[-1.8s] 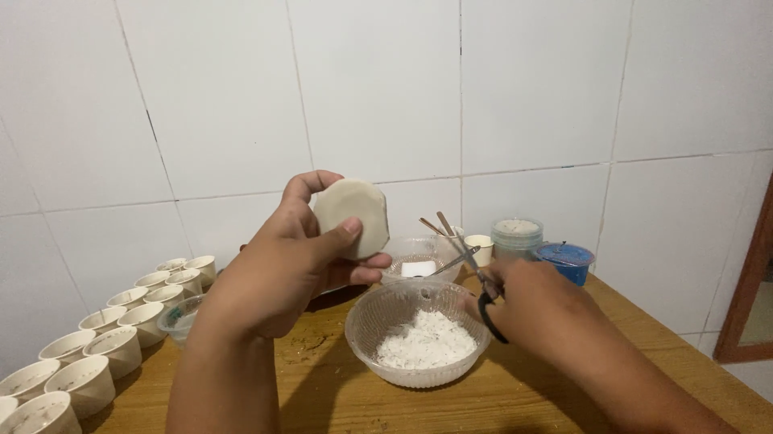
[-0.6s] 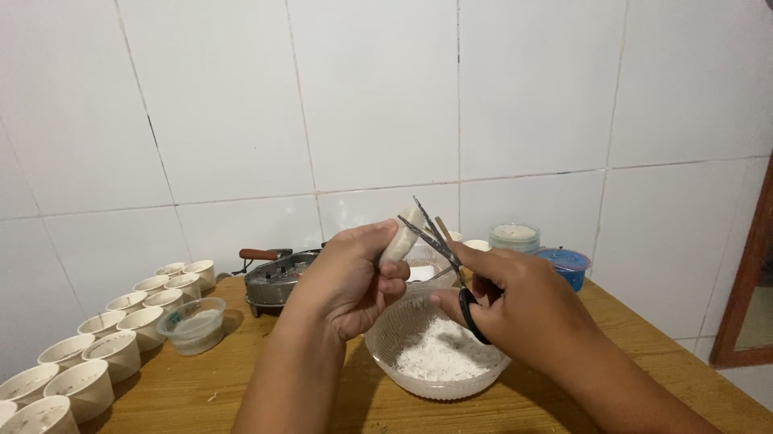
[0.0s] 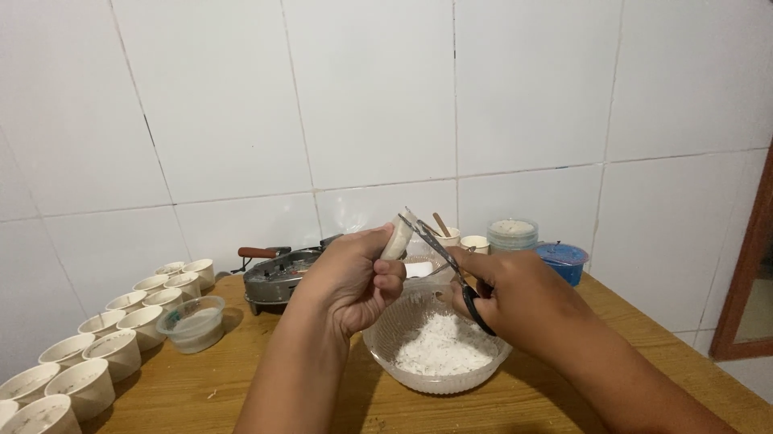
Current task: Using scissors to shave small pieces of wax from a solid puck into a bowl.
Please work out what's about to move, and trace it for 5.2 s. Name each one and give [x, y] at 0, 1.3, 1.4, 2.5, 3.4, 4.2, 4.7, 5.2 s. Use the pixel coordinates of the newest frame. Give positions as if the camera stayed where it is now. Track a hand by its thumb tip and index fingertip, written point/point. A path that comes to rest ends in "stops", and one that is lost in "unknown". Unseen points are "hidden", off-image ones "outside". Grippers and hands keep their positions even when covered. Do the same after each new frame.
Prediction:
round white wax puck: [399, 239] [391, 241] [376, 235] [457, 237] [426, 223] [411, 232] [411, 243] [410, 241]
black-handled scissors: [455, 269] [474, 270] [480, 277] [488, 289] [476, 271] [459, 258] stops
left hand: [392, 229]/[398, 230] [386, 226]/[389, 230] [377, 224]/[372, 213] [455, 241]/[456, 225] [421, 224]/[416, 218] [400, 224]/[409, 226] [405, 229]/[409, 232] [403, 232]/[409, 237]
right hand: [457, 292]/[441, 271] [476, 289]/[463, 265] [483, 301]/[470, 285] [492, 323]/[501, 314] [495, 297]/[495, 277] [451, 281]/[459, 254] [458, 281]/[474, 283] [464, 293]/[462, 274]

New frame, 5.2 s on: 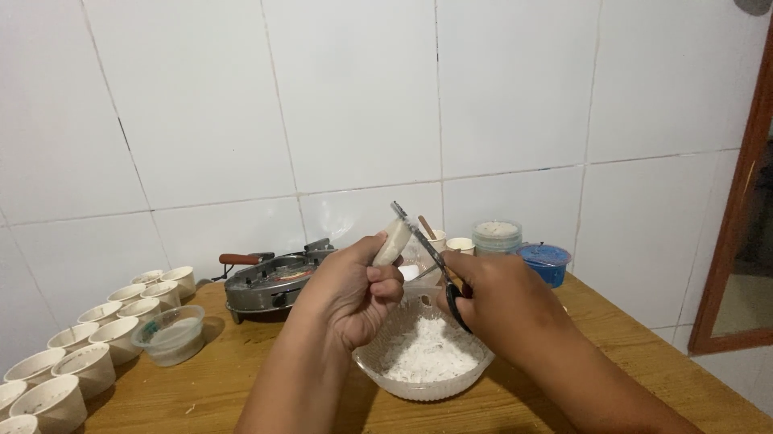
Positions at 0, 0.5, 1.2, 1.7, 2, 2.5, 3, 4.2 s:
round white wax puck: [393, 244] [361, 220] [433, 229] [427, 225] [377, 233] [380, 237] [388, 249] [382, 247]
black-handled scissors: [442, 265] [452, 274] [457, 293] [459, 296] [465, 266] [441, 257] [439, 267] [442, 265]
left hand: [385, 235]/[391, 240] [361, 217]/[346, 192] [408, 255]/[440, 218] [419, 238]/[428, 208] [374, 224]/[367, 214] [374, 215]/[391, 230] [385, 223]/[382, 241] [379, 227]/[379, 244]
right hand: [447, 295]/[445, 276] [440, 301]/[451, 298] [465, 314]/[481, 296] [457, 325]/[471, 303] [470, 298]/[461, 286] [429, 291]/[427, 250] [434, 295]/[425, 253] [462, 297]/[433, 257]

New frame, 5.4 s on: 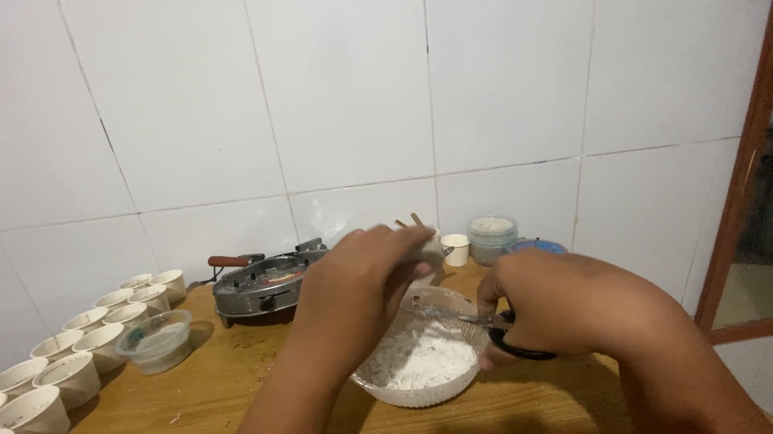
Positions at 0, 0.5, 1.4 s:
round white wax puck: [425, 253] [413, 254] [365, 239]
black-handled scissors: [476, 319] [466, 298] [459, 258]
left hand: [422, 272]/[429, 249] [413, 260]/[411, 240] [367, 234]/[351, 227]
right hand: [480, 357]/[486, 331] [493, 332]/[481, 318] [438, 291]/[445, 278]

